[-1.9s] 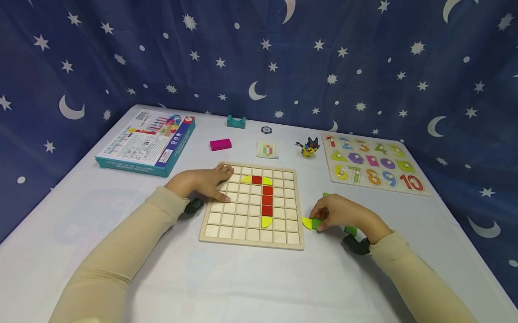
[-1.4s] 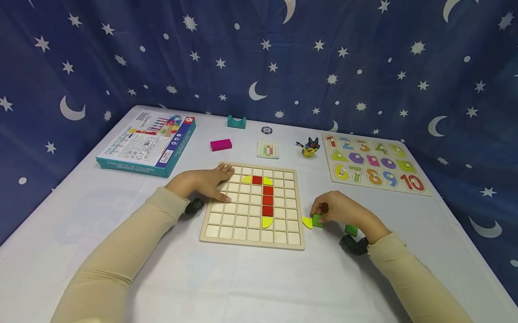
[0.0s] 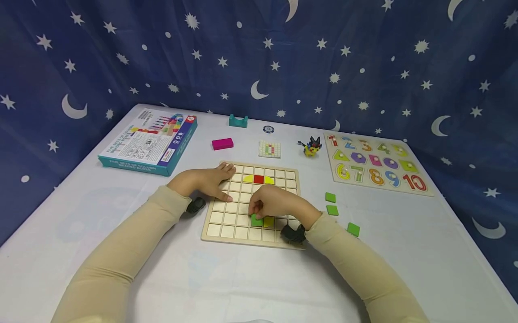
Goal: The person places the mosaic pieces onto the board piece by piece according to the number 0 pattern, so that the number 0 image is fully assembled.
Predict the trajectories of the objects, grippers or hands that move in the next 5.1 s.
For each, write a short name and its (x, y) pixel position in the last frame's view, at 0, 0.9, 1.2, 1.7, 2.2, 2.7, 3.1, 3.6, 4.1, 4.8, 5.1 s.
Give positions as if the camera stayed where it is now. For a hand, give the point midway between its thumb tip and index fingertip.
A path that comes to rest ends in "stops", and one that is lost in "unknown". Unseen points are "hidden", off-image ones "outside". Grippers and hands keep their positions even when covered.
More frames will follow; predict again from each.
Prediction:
yellow quarter-circle tile: (309, 222) (309, 222) (308, 221) (311, 221) (304, 214) (255, 211) (244, 219) stops
right hand: (252, 217) (293, 213) (307, 221) (309, 223) (303, 211) (255, 207) (240, 216) (240, 217) (261, 208) (331, 208) (328, 211)

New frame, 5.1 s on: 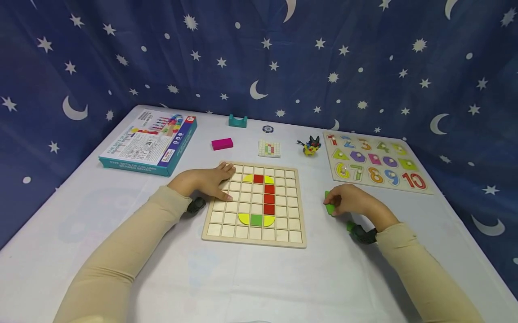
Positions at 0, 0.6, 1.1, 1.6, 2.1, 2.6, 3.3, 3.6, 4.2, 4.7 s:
green square tile: (330, 208) (320, 206) (303, 193) (263, 184) (246, 186) stops
right hand: (327, 210) (319, 205) (301, 190) (263, 181) (244, 183) (244, 184) (292, 184) (316, 189) (324, 196) (318, 193)

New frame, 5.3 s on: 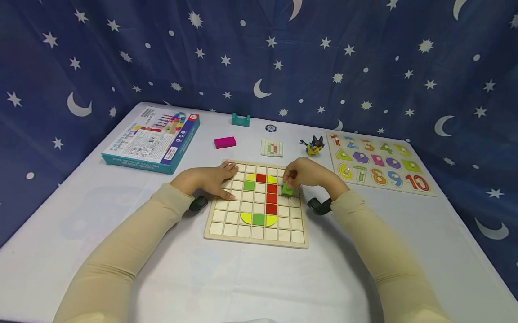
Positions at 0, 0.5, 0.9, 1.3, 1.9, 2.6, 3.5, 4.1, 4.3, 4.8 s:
green square tile: (287, 189) (254, 191) (248, 195) stops
green square tile: (355, 229) (355, 229) (355, 229) (355, 229) (355, 229) (355, 229) (343, 220) (336, 218) (335, 218) (317, 208)
right hand: (286, 186) (252, 187) (244, 193) (250, 191) (303, 201) (339, 219) (336, 219) (331, 218) (331, 216) (313, 202)

